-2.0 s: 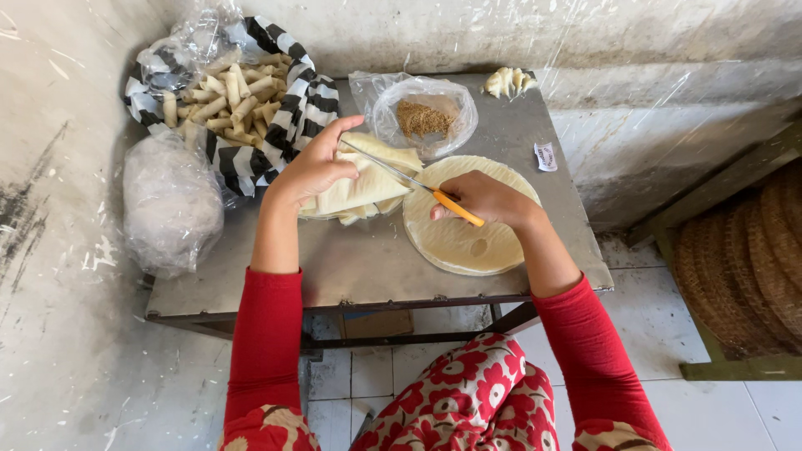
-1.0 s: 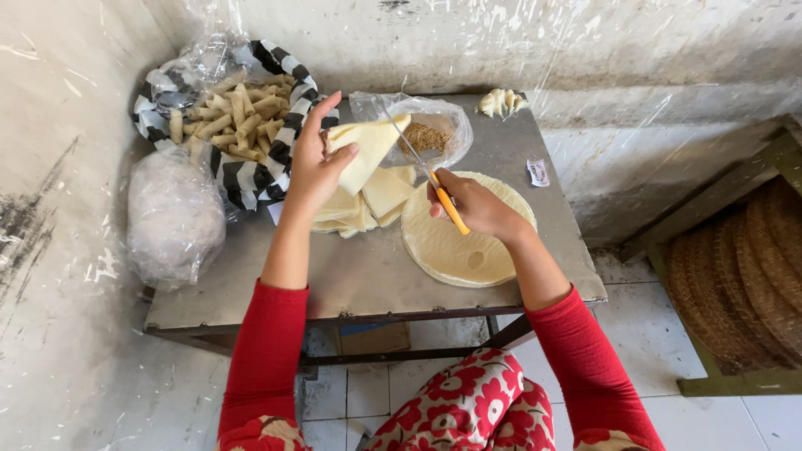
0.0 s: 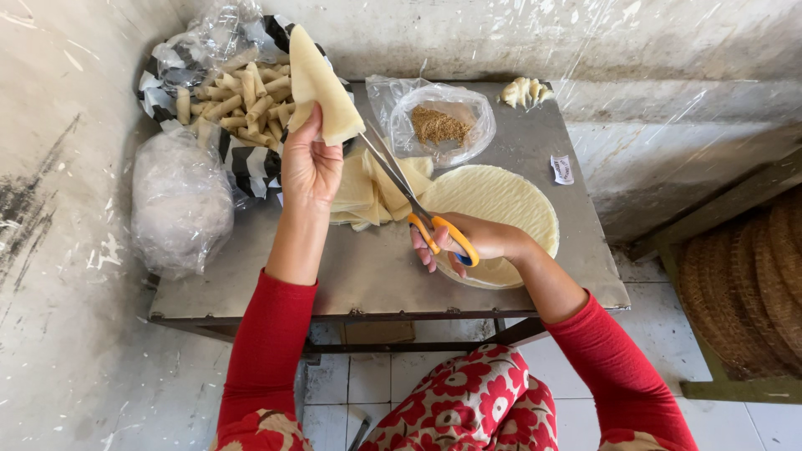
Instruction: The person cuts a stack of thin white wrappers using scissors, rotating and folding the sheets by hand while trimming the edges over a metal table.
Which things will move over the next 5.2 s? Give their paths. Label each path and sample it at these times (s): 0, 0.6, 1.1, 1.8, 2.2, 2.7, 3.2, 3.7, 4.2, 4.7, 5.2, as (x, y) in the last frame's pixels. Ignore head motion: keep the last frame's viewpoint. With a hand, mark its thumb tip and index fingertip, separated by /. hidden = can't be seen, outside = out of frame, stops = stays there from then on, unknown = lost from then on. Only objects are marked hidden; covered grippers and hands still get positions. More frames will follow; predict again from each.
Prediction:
orange-handled scissors: (416, 207) (422, 201) (425, 201) (424, 201) (431, 197) (438, 187) (443, 180) (466, 154) (465, 153) (468, 153) (496, 142)
small folded bunch of wrappers: (321, 90) (343, 101) (333, 104) (351, 118) (384, 132) (401, 140) (403, 139) (378, 150) (369, 173) (363, 190) (363, 190)
left hand: (311, 108)/(312, 96) (339, 122)/(334, 88) (334, 123)/(321, 92) (357, 135)/(346, 101) (384, 148)/(375, 104) (394, 145)/(383, 96) (395, 140)/(397, 114) (364, 148)/(385, 129) (362, 172)/(354, 159) (353, 150)/(361, 131) (418, 163)/(417, 159)
right hand: (439, 227)/(422, 250) (447, 235)/(424, 252) (437, 232)/(439, 243) (434, 235)/(435, 244) (438, 231)/(431, 236) (469, 228)/(433, 238) (465, 220)/(442, 221) (474, 195)/(459, 206) (467, 188)/(457, 194) (458, 181)/(457, 190) (479, 169)/(476, 170)

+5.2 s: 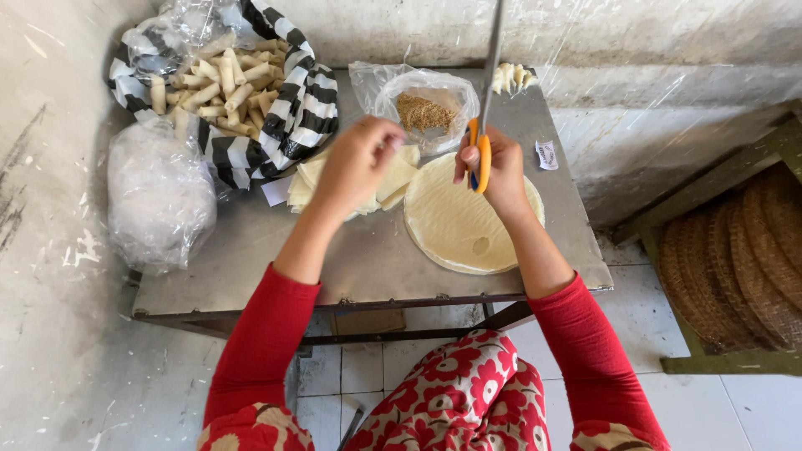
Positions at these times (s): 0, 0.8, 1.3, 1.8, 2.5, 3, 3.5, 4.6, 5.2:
orange-handled scissors: (482, 123) (556, 100) (590, 101) (602, 100) (616, 106) (615, 103) stops
large stack of round wrappers: (472, 214) (478, 207) (489, 210) (489, 206) (507, 205) (504, 198) (511, 199) (487, 215) (502, 218)
left hand: (404, 147)/(403, 142) (455, 252)/(453, 255) (477, 250)/(467, 235) (445, 257)/(448, 251) (466, 201)/(478, 193) (471, 178)/(474, 173) (483, 184)/(485, 173) (454, 180)/(432, 165) (458, 183)/(469, 161)
right hand: (466, 151)/(463, 152) (532, 107)/(519, 131) (574, 99)/(549, 123) (585, 96)/(559, 121) (606, 100)/(573, 123) (601, 99)/(570, 125) (587, 95)/(559, 121) (594, 95)/(567, 123) (592, 95)/(566, 122)

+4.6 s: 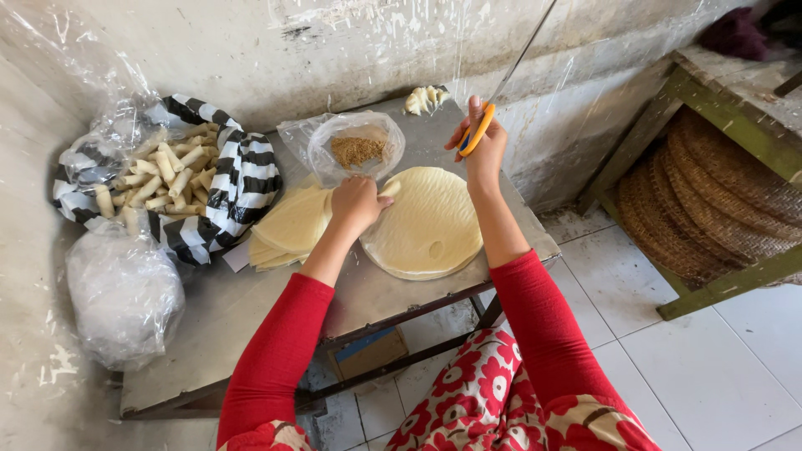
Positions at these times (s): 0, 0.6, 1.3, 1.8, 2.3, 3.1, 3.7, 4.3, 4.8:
orange-handled scissors: (493, 99) (492, 99) (488, 97) (488, 99) (483, 99) (412, 200) (408, 85) (392, 113) (349, 173)
large stack of round wrappers: (424, 223) (428, 223) (444, 228) (446, 230) (436, 229) (430, 237) (361, 141) (353, 148) (208, 105)
left hand: (393, 201)/(370, 192) (393, 202)/(396, 181) (428, 223)/(432, 212) (443, 227)/(436, 224) (431, 243)/(408, 215) (425, 234)/(425, 198) (307, 117)/(334, 105) (341, 135)/(338, 130) (180, 102)/(170, 89)
right hand: (476, 98)/(467, 125) (475, 98)/(466, 125) (470, 98)/(461, 127) (469, 98)/(461, 126) (464, 100)/(457, 129) (440, 206)/(427, 182) (390, 131)/(404, 116) (373, 148)/(390, 140) (398, 191)/(354, 226)

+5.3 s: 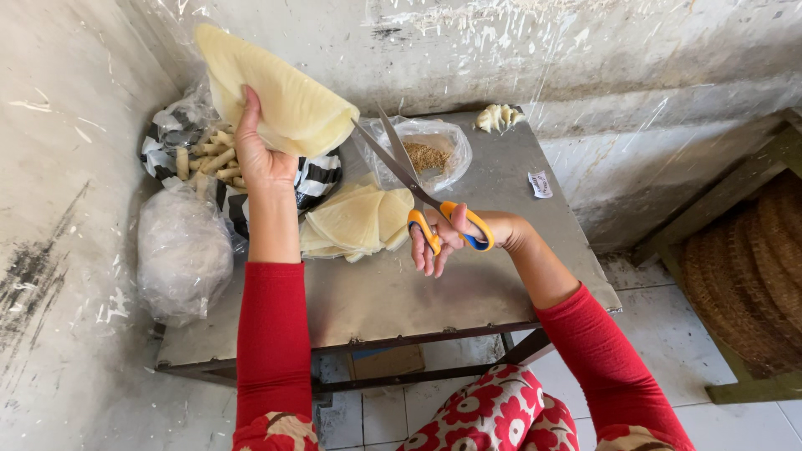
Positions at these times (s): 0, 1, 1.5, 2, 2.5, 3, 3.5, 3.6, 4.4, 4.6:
orange-handled scissors: (419, 193) (421, 194) (417, 198) (412, 204) (420, 207) (424, 192) (427, 186) (428, 184) (441, 170) (449, 161)
large stack of round wrappers: (278, 95) (290, 96) (282, 101) (308, 118) (340, 127) (374, 133) (384, 140) (386, 140) (390, 152) (396, 153)
left hand: (247, 91)/(254, 77) (261, 92)/(268, 74) (262, 103)/(267, 84) (298, 115)/(287, 91) (328, 123)/(320, 96) (356, 129)/(352, 106) (369, 133)/(370, 116) (367, 130)/(368, 112) (397, 142)/(397, 135) (399, 140)/(397, 134)
right hand: (464, 211)/(420, 254) (468, 218)/(426, 253) (459, 223)/(436, 245) (459, 241)/(428, 250) (458, 238)/(422, 244) (453, 228)/(418, 244) (463, 222)/(418, 242) (464, 218)/(422, 241) (482, 200)/(425, 217) (482, 185)/(431, 209)

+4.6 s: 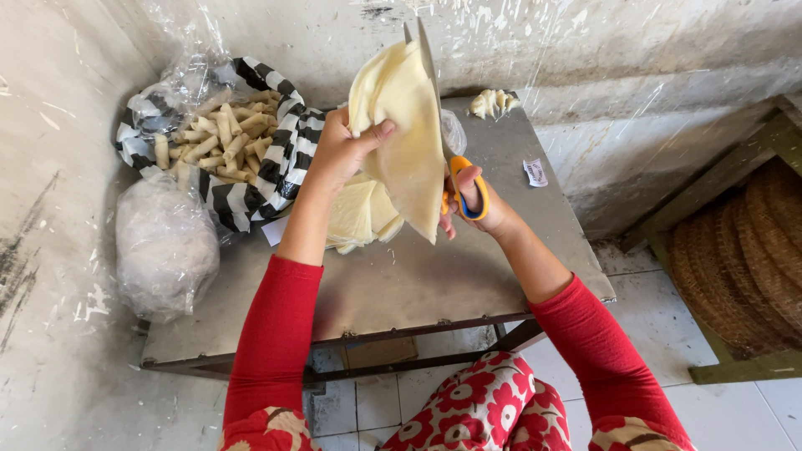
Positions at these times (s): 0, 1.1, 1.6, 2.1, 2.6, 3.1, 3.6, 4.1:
orange-handled scissors: (445, 148) (574, 90) (537, 98) (531, 98) (523, 97) (514, 100) (502, 101) (498, 104)
large stack of round wrappers: (403, 135) (451, 247) (412, 248) stops
half-round bunch of wrappers: hidden hidden (443, 242) (444, 242) (432, 263) stops
left hand: (393, 125)/(391, 119) (456, 230)/(451, 212) (441, 227)/(439, 196) (437, 219)/(445, 202) (429, 229)/(435, 233) (412, 257)/(425, 255) (417, 254)/(431, 230) (417, 251)/(423, 235)
right hand: (480, 173)/(426, 198) (562, 101)/(535, 121) (520, 109)/(508, 120) (513, 110)/(504, 121) (501, 113)/(500, 125) (491, 118)/(495, 131) (481, 124)/(491, 137) (480, 126)/(488, 138)

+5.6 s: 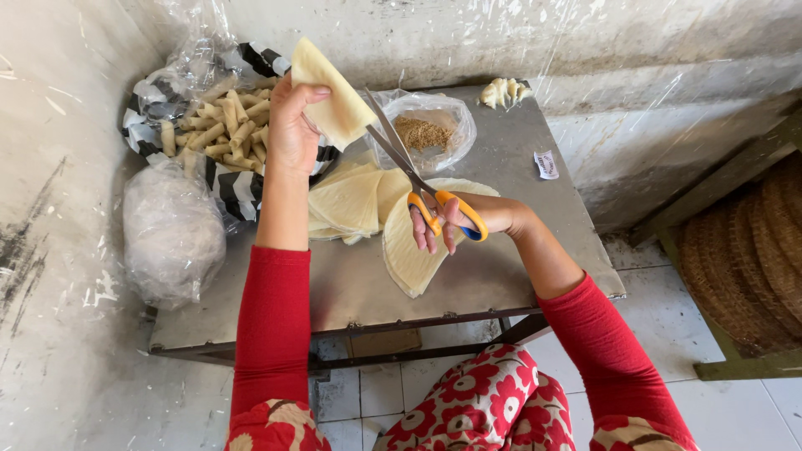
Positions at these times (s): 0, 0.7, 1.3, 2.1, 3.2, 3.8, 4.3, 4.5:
orange-handled scissors: (416, 182) (418, 178) (417, 174) (458, 127) (463, 146) (454, 172) (452, 164) (464, 155)
large stack of round wrappers: (420, 244) (420, 244) (420, 244) (420, 244) (433, 234) (432, 234) (438, 230) (446, 219)
half-round bunch of wrappers: (333, 98) (354, 114) (372, 132) (343, 202) (330, 200) stops
left hand: (318, 92)/(320, 73) (347, 112)/(354, 88) (371, 126)/(377, 118) (350, 201)/(346, 178) (420, 199)/(417, 181) (421, 205)/(420, 184) (429, 198)/(430, 184) (434, 191)/(437, 174)
right hand: (461, 206)/(422, 234) (462, 202)/(430, 236) (451, 196)/(427, 222) (467, 149)/(450, 170) (470, 182)/(491, 165) (464, 185)/(481, 175) (468, 184)/(482, 174) (479, 182)/(490, 168)

